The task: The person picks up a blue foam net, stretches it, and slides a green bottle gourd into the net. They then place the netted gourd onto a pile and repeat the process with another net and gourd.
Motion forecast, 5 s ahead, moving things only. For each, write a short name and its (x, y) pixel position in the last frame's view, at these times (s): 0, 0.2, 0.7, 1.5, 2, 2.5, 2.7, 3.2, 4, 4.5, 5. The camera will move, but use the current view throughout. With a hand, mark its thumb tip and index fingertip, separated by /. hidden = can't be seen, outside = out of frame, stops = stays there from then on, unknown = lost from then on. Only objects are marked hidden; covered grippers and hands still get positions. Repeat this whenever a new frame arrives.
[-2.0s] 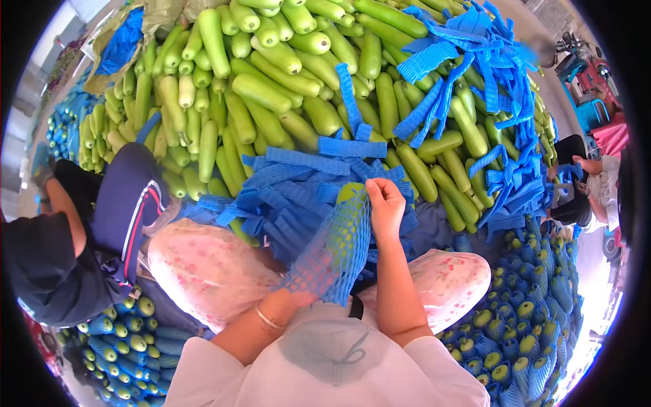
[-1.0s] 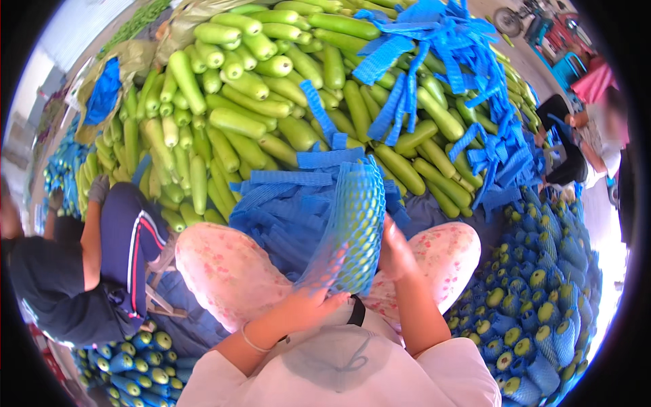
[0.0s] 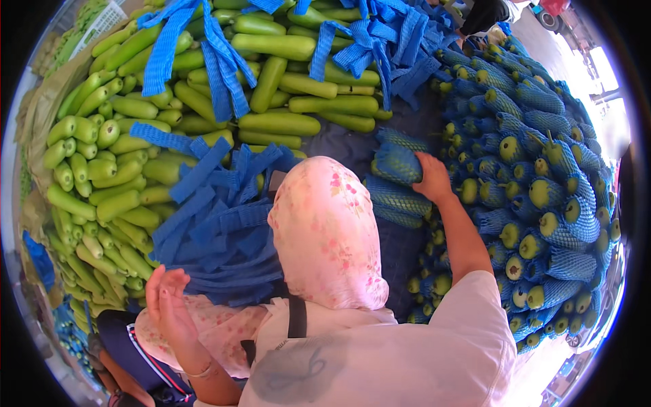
green bottle gourd: (399, 163) (403, 147) hidden hidden hidden hidden hidden hidden hidden hidden hidden
blue foam net: (401, 164) (405, 148) hidden hidden hidden hidden hidden hidden hidden hidden hidden
blue foam net: hidden hidden hidden (185, 265) (186, 271) (200, 242) (188, 223) (194, 241) (174, 276) (198, 275) (213, 261)
left hand: (161, 287)/(160, 264) (166, 274)/(166, 255) (196, 248)/(199, 237) (189, 271)/(188, 265) (165, 288)/(164, 284) (207, 274)/(204, 256) (184, 271)/(178, 248) (211, 246)/(204, 230) (165, 243)/(167, 226) (169, 247)/(172, 228) (194, 232)/(194, 217)
right hand: (416, 185)/(417, 153) (419, 166)/(419, 136) (355, 114)/(351, 105) (194, 284)/(187, 270) (206, 256)/(210, 247) (212, 271)/(215, 265) (215, 277)/(216, 274) (202, 293)/(202, 292) (199, 312)/(196, 309) (167, 218)/(176, 212) (180, 179)/(182, 147)

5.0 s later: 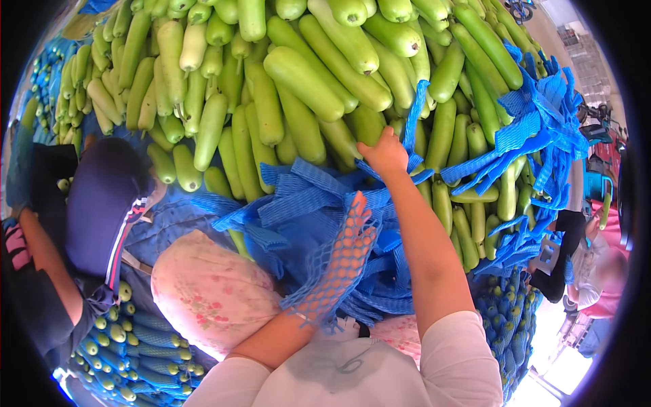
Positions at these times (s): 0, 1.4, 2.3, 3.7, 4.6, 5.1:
blue foam net: (336, 263) (318, 283) (345, 257) (399, 338) (437, 350) (450, 303)
green bottle gourd: (367, 122) (352, 260) (353, 252) (410, 329) (449, 341) (453, 303)
left hand: (358, 230)/(353, 205) (334, 281)/(337, 264) (338, 273)/(345, 261) (400, 300)/(408, 282) (451, 352)/(468, 300) (359, 274)/(364, 250)
right hand: (362, 147)/(392, 131) (363, 248)/(362, 247) (365, 218)/(364, 221) (422, 355)/(375, 316) (441, 382)/(425, 331) (439, 320)/(458, 310)

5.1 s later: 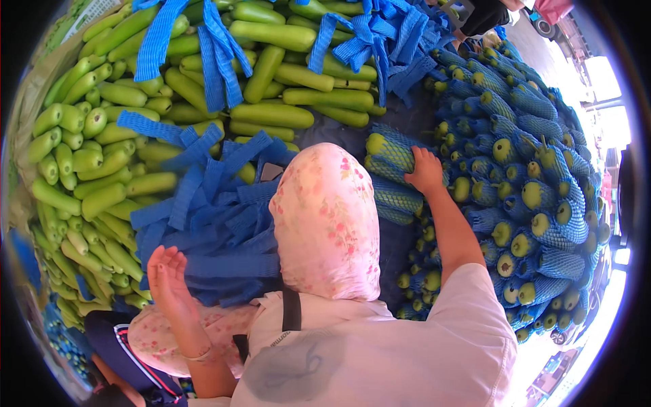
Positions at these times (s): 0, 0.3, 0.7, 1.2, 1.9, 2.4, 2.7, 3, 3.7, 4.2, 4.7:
blue foam net: hidden hidden hidden (243, 266) (224, 290) (233, 273) (205, 256) (204, 249) (227, 216) (227, 213) (228, 238)
left hand: (159, 265)/(160, 246) (160, 266)/(160, 249) (216, 253)/(197, 231) (203, 265)/(191, 246) (167, 292)/(176, 275) (182, 287)/(187, 279) (191, 269)/(192, 265) (190, 282)/(194, 279) (243, 281)/(237, 263) (216, 259)/(229, 257) (226, 251)/(221, 231)
right hand: (410, 177)/(415, 148) (408, 166)/(413, 145) (266, 204)/(251, 183) (270, 241)/(269, 236) (255, 253)/(246, 250) (250, 233)/(244, 230) (217, 270)/(198, 228) (232, 259)/(213, 238) (243, 243)/(233, 224) (229, 242)/(224, 233) (236, 288)/(232, 283)

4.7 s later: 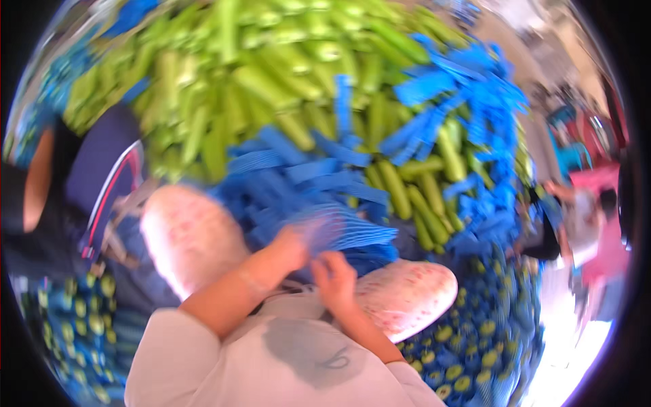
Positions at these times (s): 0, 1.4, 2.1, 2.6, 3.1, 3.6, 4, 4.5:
blue foam net: (341, 230) (284, 220) (268, 246) (287, 253) (264, 218) (259, 218) (240, 282) (243, 306)
left hand: (318, 234)/(327, 220) (295, 185)/(326, 172) (281, 219)/(292, 205) (304, 216)/(335, 222) (273, 171)/(323, 192) (263, 175)/(308, 184) (264, 241)/(296, 253) (270, 274)/(295, 270)
right hand: (314, 264)/(317, 258) (288, 276)/(285, 268) (329, 189)/(330, 178) (328, 166)/(329, 164) (335, 145)/(337, 143) (329, 236)/(317, 194) (317, 280)/(308, 269) (372, 229)/(371, 225)

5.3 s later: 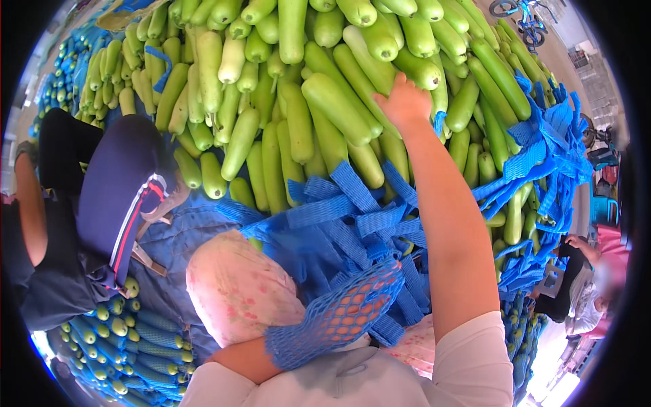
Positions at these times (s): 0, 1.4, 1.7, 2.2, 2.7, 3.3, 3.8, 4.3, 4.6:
blue foam net: (334, 315) (360, 322) (384, 330) (483, 361) (440, 336) hidden hidden hidden hidden
green bottle gourd: (371, 63) (386, 323) (406, 333) (494, 368) (445, 338) hidden hidden hidden hidden
blue foam net: hidden hidden hidden hidden hidden hidden (417, 288) (379, 323) (374, 328)
left hand: (356, 299)/(374, 288) (357, 350)/(368, 317) (358, 374)/(368, 336) (321, 334)/(337, 300) (342, 294)/(350, 272) (366, 307)/(380, 290) (395, 341)/(402, 331) (380, 328)/(382, 323) (399, 366)/(410, 348)
right hand: (377, 95)/(403, 79) (405, 279)/(405, 276) (423, 295)/(422, 277) (488, 379)/(476, 345) (434, 340)/(450, 332) (373, 310)/(379, 297) (410, 304)/(401, 299) (391, 326)/(391, 307) (384, 314)/(391, 306)

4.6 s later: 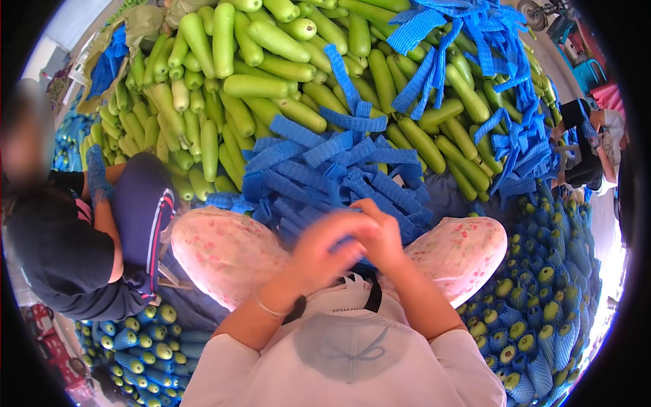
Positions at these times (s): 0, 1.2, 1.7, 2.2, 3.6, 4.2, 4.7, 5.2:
blue foam net: (331, 226) (327, 191) (302, 201) (283, 221) (316, 242) (360, 226) (387, 221) (483, 266)
green bottle gourd: (256, 86) (256, 86) (256, 86) (256, 86) (354, 197) (363, 224) (386, 215) (495, 260)
left hand: (365, 251)/(370, 229) (338, 197)/(338, 174) (314, 190)/(318, 165) (279, 180)/(285, 163) (333, 210)/(343, 203) (339, 250)/(348, 237) (350, 330)/(374, 284) (296, 197)/(287, 165)
right hand: (350, 219)/(353, 209) (321, 245)/(324, 242) (291, 273)/(293, 268) (302, 152)/(304, 142) (344, 196)/(349, 196) (390, 177)/(395, 174) (419, 215)/(373, 208) (499, 291)/(473, 255)

